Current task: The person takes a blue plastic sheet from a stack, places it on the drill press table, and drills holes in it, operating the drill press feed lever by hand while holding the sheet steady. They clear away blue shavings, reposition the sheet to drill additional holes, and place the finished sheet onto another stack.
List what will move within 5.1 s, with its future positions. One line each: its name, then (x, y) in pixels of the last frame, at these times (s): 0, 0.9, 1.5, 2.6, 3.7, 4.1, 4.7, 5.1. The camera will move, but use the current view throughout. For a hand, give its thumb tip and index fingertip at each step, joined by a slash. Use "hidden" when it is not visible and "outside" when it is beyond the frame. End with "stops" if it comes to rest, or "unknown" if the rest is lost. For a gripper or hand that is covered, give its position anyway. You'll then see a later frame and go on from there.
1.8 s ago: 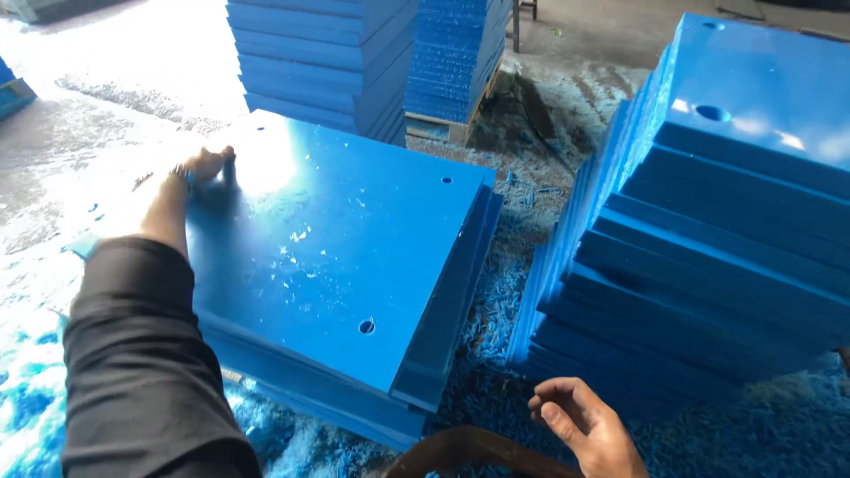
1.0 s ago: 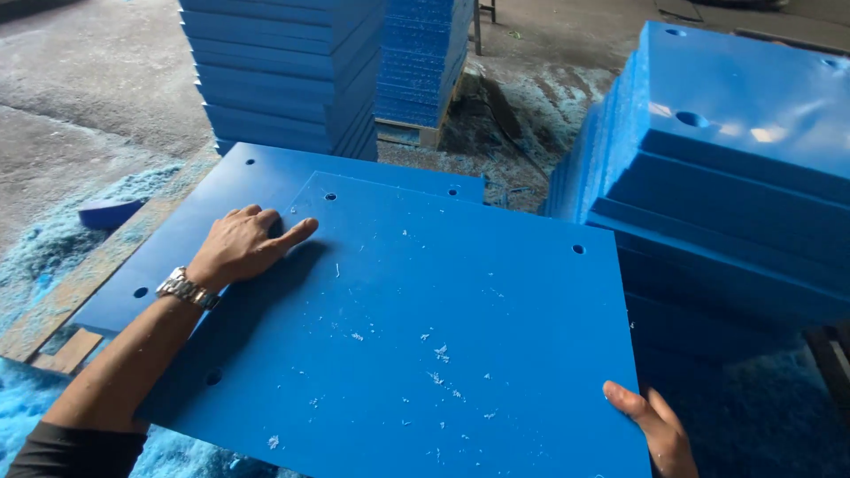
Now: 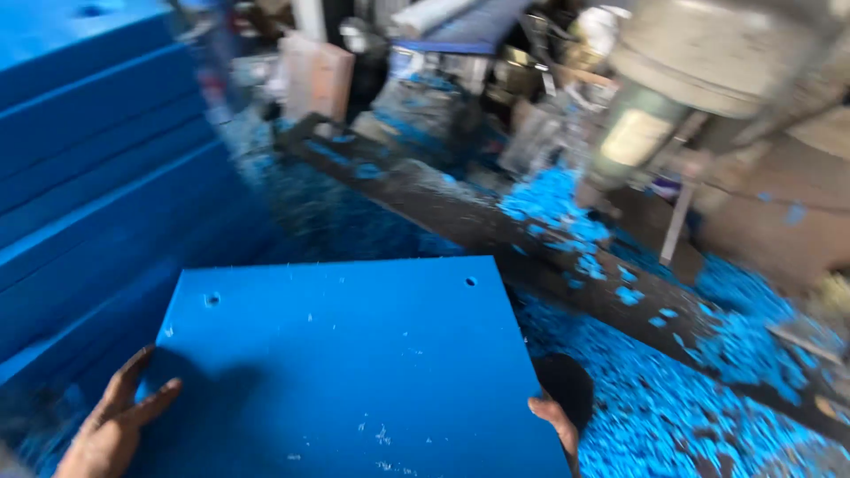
blue plastic sheet with corner holes: (352, 385) (364, 374) (368, 382) (372, 381) (406, 320) stops
left hand: (168, 392)/(150, 354) (245, 351)/(230, 331) (250, 342)/(238, 323) (241, 357)/(237, 369) (303, 288)/(297, 299) (440, 265)/(422, 228) (481, 254)/(456, 211) (481, 255)/(457, 212)
right hand: outside/(525, 454) (452, 295)/(468, 283) (460, 273)/(476, 253) outside (540, 432)/(549, 396) (546, 431)/(563, 392) (568, 423)/(582, 363) (835, 112)/(819, 102)

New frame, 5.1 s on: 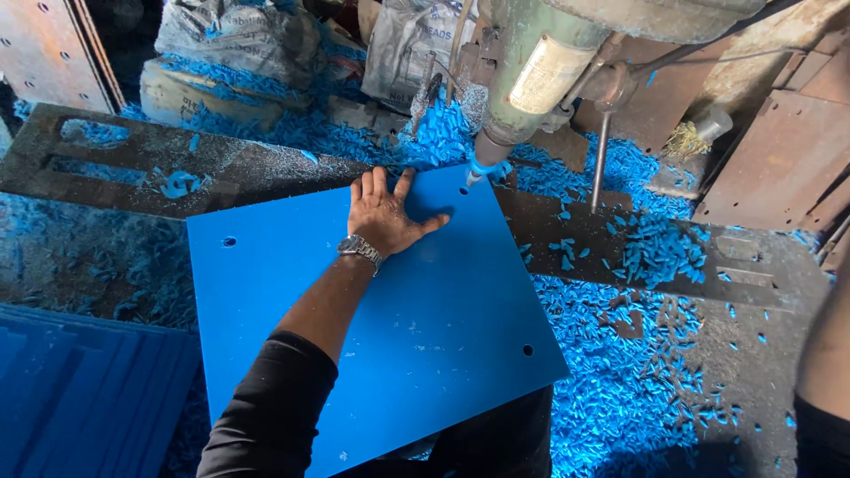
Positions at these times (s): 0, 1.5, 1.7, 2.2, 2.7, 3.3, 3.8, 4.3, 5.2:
metal drill press feed lever: (616, 85) (627, 90) (627, 89) (627, 87) (627, 84) (635, 81) (635, 76) stops
left hand: (446, 221)/(408, 170) (448, 234)/(403, 176) stops
right hand: (816, 18)/(798, 6) (679, 64)/(652, 58) unknown

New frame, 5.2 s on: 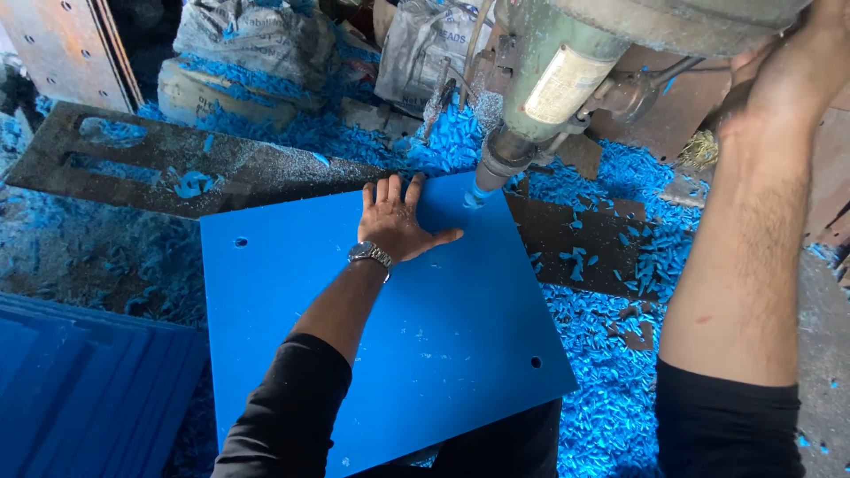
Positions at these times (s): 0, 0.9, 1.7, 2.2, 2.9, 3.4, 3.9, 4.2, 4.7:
blue plastic sheet with corner holes: (376, 315) (374, 314) (375, 313) (376, 315) (364, 301) (362, 303) (370, 312) stops
metal drill press feed lever: (664, 77) (671, 75) (680, 75) (689, 73) (695, 78) (691, 76) (699, 77) (697, 81) (690, 81)
right hand: outside outside (842, 3)/outside (839, 14)/(801, 10) (837, 33)/(787, 44) (827, 34)/(776, 52) (846, 32)/(799, 42) (847, 43)/(795, 58) (839, 53)/(787, 81)

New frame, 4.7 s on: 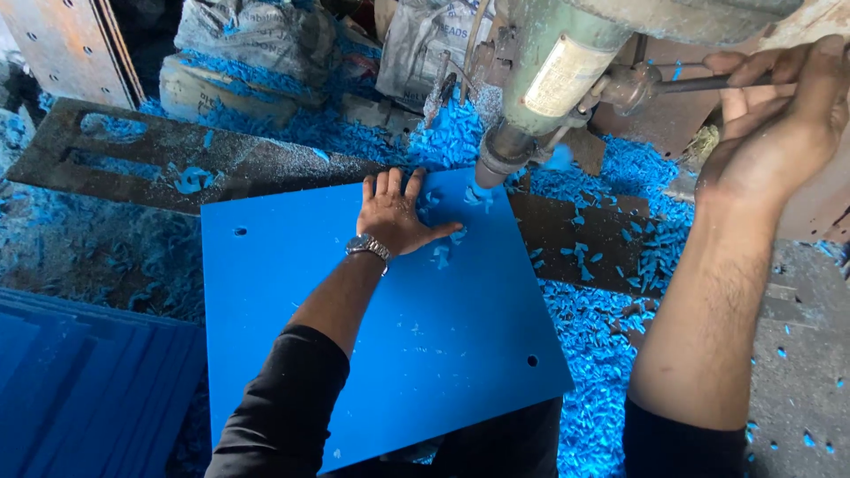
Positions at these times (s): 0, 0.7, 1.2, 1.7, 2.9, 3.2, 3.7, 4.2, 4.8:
blue plastic sheet with corner holes: (375, 311) (375, 314) (375, 284) (369, 286) (370, 313) stops
metal drill press feed lever: (691, 85) (690, 88) (722, 102) (727, 100) (691, 111) (688, 110) (678, 115) stops
right hand: (838, 57)/(787, 85) (829, 79)/(787, 77) (847, 94)/(779, 89) (838, 90)/(761, 98) (815, 120)/(765, 133) (809, 125)/(757, 142) (800, 133)/(750, 148) (790, 143)/(743, 156) (783, 144)/(739, 165)

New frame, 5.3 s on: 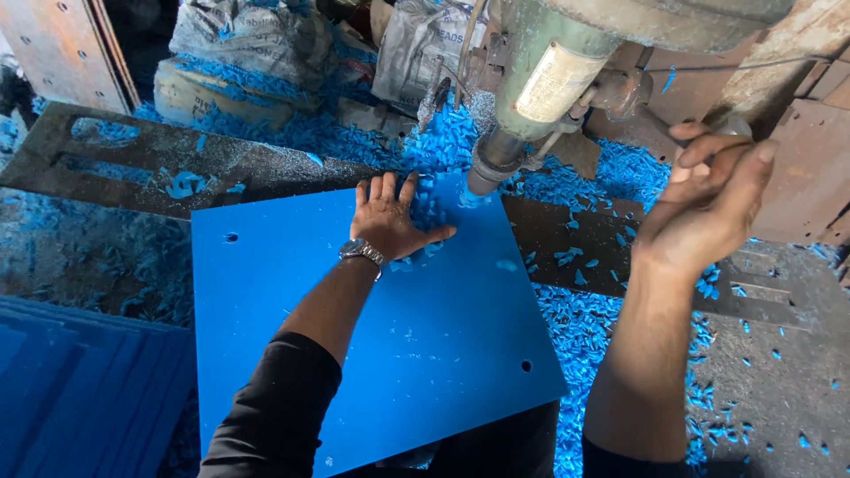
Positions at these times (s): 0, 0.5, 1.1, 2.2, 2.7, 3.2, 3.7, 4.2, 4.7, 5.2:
blue plastic sheet with corner holes: (367, 315) (367, 313) (365, 312) (371, 316) (373, 317) (372, 345) stops
metal drill press feed lever: (657, 122) (659, 126) (654, 123) (688, 94) (635, 101) (630, 91) stops
left hand: (452, 233)/(411, 173) (452, 233)/(412, 172) (452, 232)/(412, 170) (453, 234)/(411, 171) (454, 235)/(414, 175) (463, 267)/(430, 202) stops
right hand: (773, 150)/(723, 173) (764, 160)/(712, 165) (753, 163)/(706, 175) (818, 94)/(762, 89) (625, 110)/(597, 126) (496, 240)/(503, 224) (495, 217)/(504, 219) (501, 211)/(504, 214) (485, 222)/(498, 221) (551, 231)/(552, 223)

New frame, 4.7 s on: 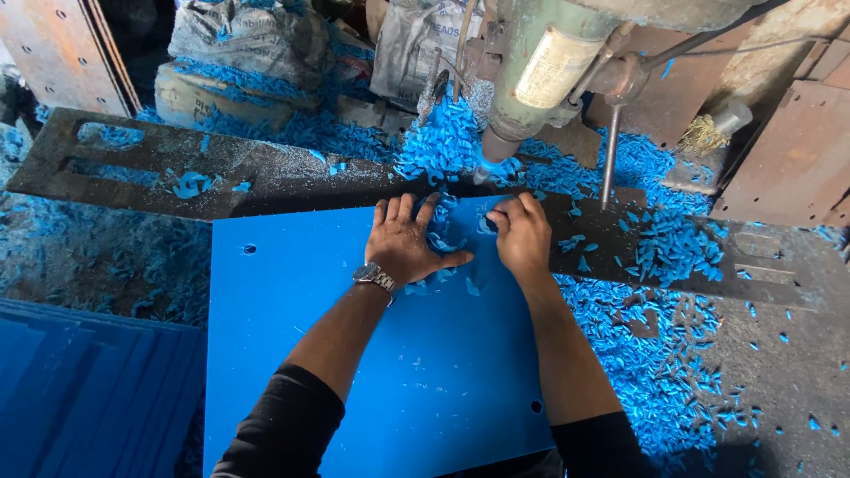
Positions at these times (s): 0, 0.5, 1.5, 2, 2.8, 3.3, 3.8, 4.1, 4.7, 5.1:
blue plastic sheet with corner holes: (381, 340) (379, 339) (379, 342) (378, 339) (305, 351) (349, 385) (372, 387) (354, 391) (360, 373) (393, 345)
left hand: (470, 260)/(435, 198) (470, 260)/(434, 197) (467, 258)/(434, 199) (606, 433)/(604, 398) unknown
right hand: (487, 214)/(499, 213) (552, 221)/(553, 213) (628, 259)/(634, 258) (646, 317)/(644, 311) (461, 431)/(471, 372) outside outside/(478, 437) (354, 238)/(362, 206) (591, 464)/(565, 384) (526, 467)/(529, 438)

